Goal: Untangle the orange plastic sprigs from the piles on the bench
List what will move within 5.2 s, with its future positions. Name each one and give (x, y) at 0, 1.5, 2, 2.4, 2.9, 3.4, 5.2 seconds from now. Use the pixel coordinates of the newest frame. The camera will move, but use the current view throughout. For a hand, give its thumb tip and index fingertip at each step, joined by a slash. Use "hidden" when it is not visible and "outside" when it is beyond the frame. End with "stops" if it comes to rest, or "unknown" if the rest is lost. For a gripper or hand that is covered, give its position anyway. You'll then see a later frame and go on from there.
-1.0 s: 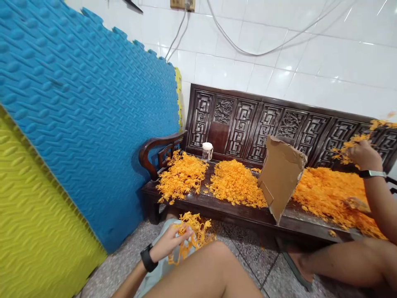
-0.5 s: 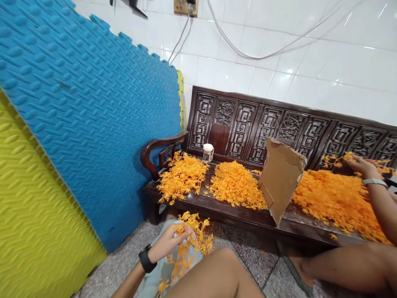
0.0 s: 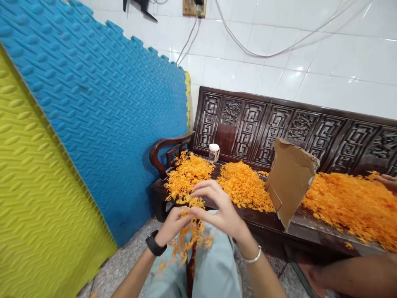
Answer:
orange plastic branched sprig: (189, 232) (229, 223) (227, 224) (224, 223) (223, 228) (221, 224) hidden
left hand: (194, 209)/(191, 222) (228, 217)/(226, 226) (226, 216)/(225, 222) (225, 218)/(219, 229) (223, 219)/(216, 230) (222, 215)/(216, 227) unknown
right hand: (189, 222)/(185, 205) (234, 186)/(234, 189) (233, 183)/(232, 185) (256, 168)/(259, 168) (250, 171)/(250, 168) (245, 173)/(243, 171) unknown

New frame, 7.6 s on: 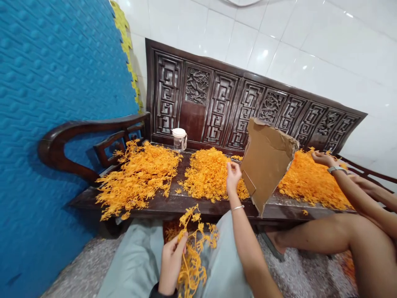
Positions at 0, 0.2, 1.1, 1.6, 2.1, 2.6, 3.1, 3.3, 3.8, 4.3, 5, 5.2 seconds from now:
orange plastic branched sprig: (194, 250) (183, 248) (184, 252) (178, 249) (171, 245) (193, 246) (188, 250) (187, 251) (188, 253) (181, 250) (189, 248) (194, 247)
left hand: (189, 231)/(180, 251) (182, 229)/(177, 247) (183, 230)/(179, 249) (177, 229)/(173, 245) (167, 228)/(164, 242) (190, 227)/(184, 244) (184, 228)/(178, 244) (183, 230)/(178, 249) (185, 231)/(182, 249) (181, 230)/(176, 248) (188, 232)/(185, 245) (192, 231)/(191, 242)
right hand: (228, 166)/(226, 168) (226, 167)/(225, 169) (203, 180)/(202, 181) (177, 214)/(177, 212) (180, 211)/(180, 210) (192, 196)/(187, 197) (197, 185)/(191, 186) (211, 171)/(210, 168) (209, 175)/(209, 175) (181, 208)/(179, 210) (193, 189)/(196, 192) (198, 185)/(200, 188)

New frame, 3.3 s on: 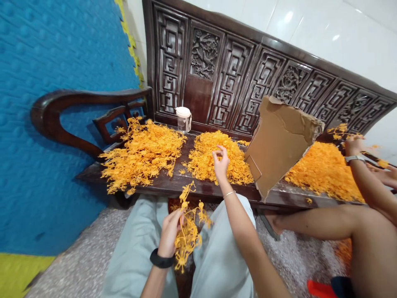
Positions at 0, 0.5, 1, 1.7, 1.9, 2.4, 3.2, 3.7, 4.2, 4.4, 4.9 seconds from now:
orange plastic branched sprig: (189, 227) (189, 228) (183, 226) (190, 224) (195, 224) (197, 224) (211, 241) (204, 232) (198, 231) (194, 229) (184, 226)
left hand: (184, 208)/(179, 224) (187, 209)/(183, 225) (182, 208)/(178, 223) (190, 210)/(186, 221) (193, 210)/(192, 219) (194, 208)/(191, 220) (206, 224)/(200, 240) (199, 217)/(193, 232) (192, 216)/(189, 230) (189, 214)/(185, 229) (187, 216)/(186, 227)
right hand: (214, 153)/(214, 149) (212, 157)/(212, 157) (183, 188)/(181, 189) (195, 169)/(199, 173) (201, 166)/(202, 170) (204, 165)/(204, 169) (229, 153)/(229, 155) (217, 159)/(218, 159) (211, 162)/(212, 162) (211, 160)/(212, 161) (189, 203)/(188, 200)

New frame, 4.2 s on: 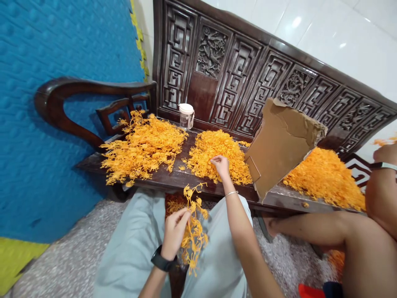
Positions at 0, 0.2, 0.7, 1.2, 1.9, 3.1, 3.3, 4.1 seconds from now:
orange plastic branched sprig: (195, 227) (191, 225) (181, 221) (182, 219) (184, 222) (188, 230) (187, 229) (181, 226)
left hand: (190, 212)/(186, 226) (187, 209)/(183, 224) (185, 211)/(183, 223) (184, 210)/(183, 219) (181, 204)/(180, 214) (185, 209)/(178, 225) (183, 209)/(178, 224) (181, 209)/(177, 222)
right hand: (211, 160)/(212, 160) (212, 159)/(213, 159) (187, 199)/(187, 196) (189, 193)/(189, 192) (186, 176)/(189, 178) (219, 156)/(220, 157) (216, 158)/(217, 158) (181, 194)/(177, 190)

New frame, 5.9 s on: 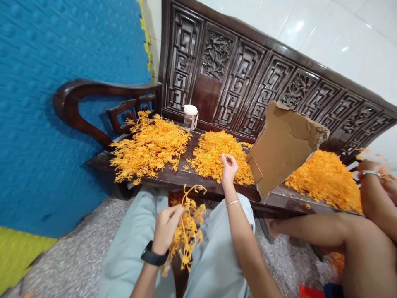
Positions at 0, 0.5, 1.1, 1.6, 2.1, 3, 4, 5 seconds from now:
orange plastic branched sprig: (188, 227) (179, 213) (170, 211) (170, 214) (166, 210) (168, 205) (171, 213) (160, 215)
left hand: (182, 207)/(175, 224) (176, 198)/(176, 203) (175, 201)/(160, 209) (176, 201)/(163, 207) (170, 201)/(161, 207) (171, 203)/(169, 205) (175, 208)/(179, 200) (164, 208)/(165, 210)
right hand: (224, 154)/(224, 155) (200, 168)/(196, 166) (180, 203)/(180, 191) (180, 192)/(181, 192) (178, 197)/(176, 196) (175, 205)/(177, 204) (176, 209)/(180, 208) (163, 209)/(171, 208)

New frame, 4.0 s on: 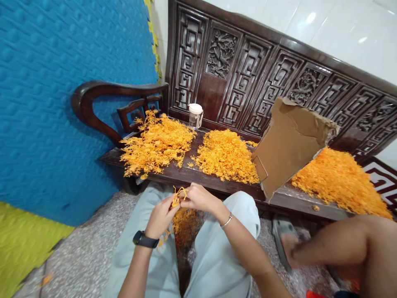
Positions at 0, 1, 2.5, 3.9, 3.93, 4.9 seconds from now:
orange plastic branched sprig: (176, 207) (166, 209) (168, 202) (169, 223) (170, 224) (166, 220)
left hand: (180, 202)/(183, 196) (169, 202)/(170, 204) (164, 200)/(169, 192) (174, 193)/(172, 217) (174, 194)/(172, 218) (168, 203)/(168, 211)
right hand: (180, 203)/(185, 203) (169, 203)/(176, 203) (171, 196)/(169, 190) (185, 173)/(185, 173) (182, 177)/(181, 177) (165, 208)/(171, 201)

